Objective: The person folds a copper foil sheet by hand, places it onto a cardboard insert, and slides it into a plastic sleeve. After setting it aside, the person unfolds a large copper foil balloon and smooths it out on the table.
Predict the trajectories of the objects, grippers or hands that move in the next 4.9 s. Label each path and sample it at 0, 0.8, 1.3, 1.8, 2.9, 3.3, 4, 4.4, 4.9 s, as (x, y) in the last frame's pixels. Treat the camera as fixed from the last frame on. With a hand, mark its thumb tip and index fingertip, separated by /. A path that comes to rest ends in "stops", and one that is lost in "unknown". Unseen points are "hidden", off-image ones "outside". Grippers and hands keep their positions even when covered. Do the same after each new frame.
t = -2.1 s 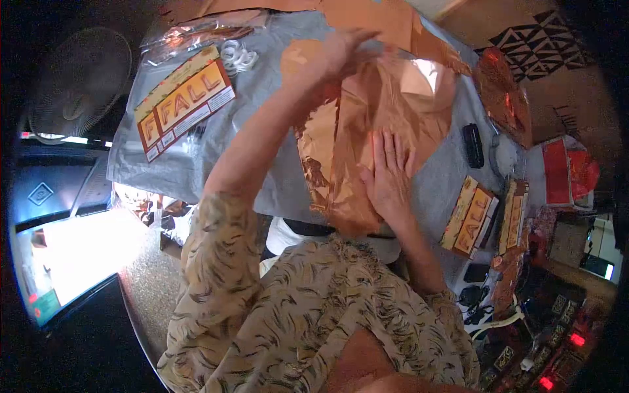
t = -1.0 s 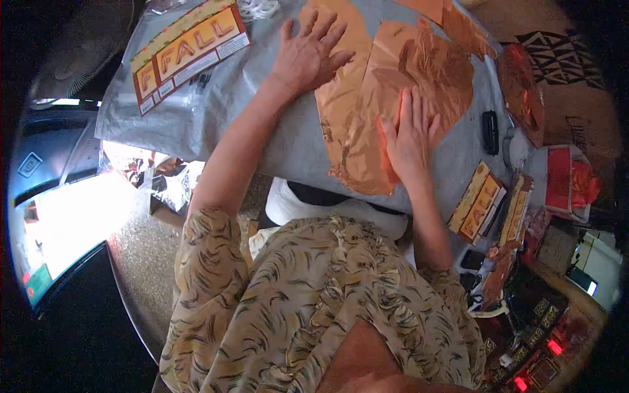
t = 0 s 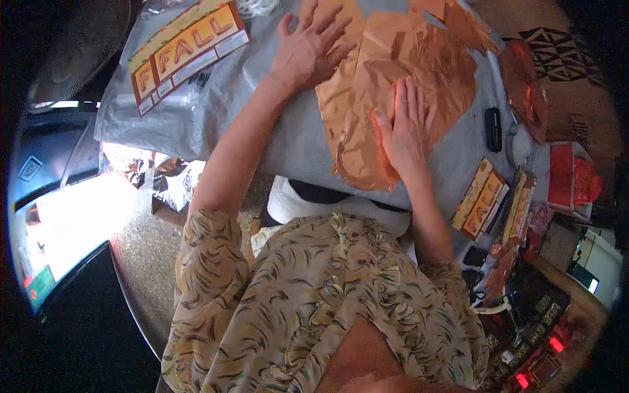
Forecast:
left hand: (354, 52)/(351, 19) (364, 80)/(372, 66) (361, 79)/(367, 45) (363, 79)/(365, 42) (440, 16)/(440, 15) (442, 23)/(437, 19) (445, 8)/(435, 4) outside outside
right hand: (376, 111)/(403, 80) (379, 106)/(400, 76) (377, 107)/(399, 77) (376, 106)/(397, 76) (436, 87)/(447, 60) (463, 73)/(471, 54) (473, 37)/(476, 19) (454, 28)/(466, 24) outside

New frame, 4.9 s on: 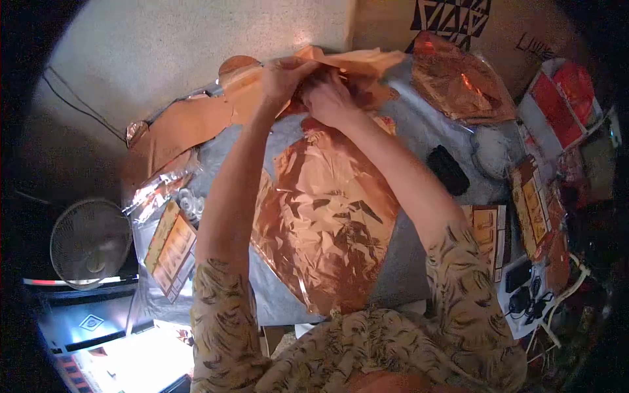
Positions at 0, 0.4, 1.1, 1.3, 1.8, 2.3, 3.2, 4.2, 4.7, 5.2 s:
copper foil leaf balloon with stem: (314, 67) (155, 56) (142, 96) (201, 118) (418, 107) (352, 225) (347, 240) (337, 233) (334, 226) (334, 226)
left hand: (312, 60)/(310, 65) (106, 66)/(106, 56) (87, 75)/(100, 61) (163, 80)/(165, 61) (266, 126)/(270, 112) (272, 180)/(270, 166) (283, 237)/(281, 224) (281, 245)/(276, 227) (284, 242)/(276, 220) (292, 250)/(281, 226)
right hand: (307, 96)/(302, 83) (296, 101)/(295, 83) (178, 115)/outside (287, 25)/outside (474, 236)/(487, 223) (388, 292)/(385, 288) (368, 315)/(363, 287) (326, 245)/(321, 219) (323, 246)/(316, 220) (320, 249)/(315, 223)

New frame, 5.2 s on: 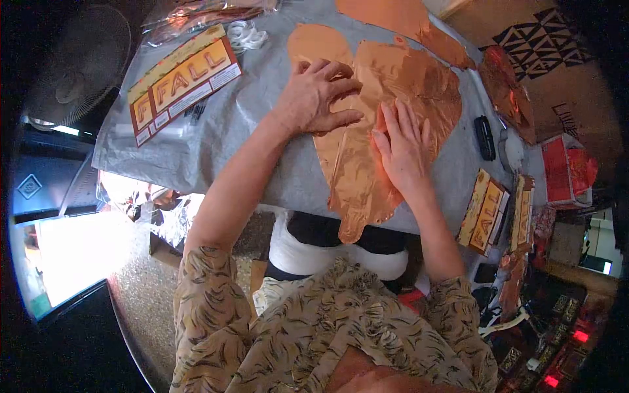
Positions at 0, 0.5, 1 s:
large crinkled copper foil balloon: (329, 142) (329, 142) (340, 118)
left hand: (356, 116)/(358, 87) (333, 84)/(318, 65) (343, 102)/(307, 98)

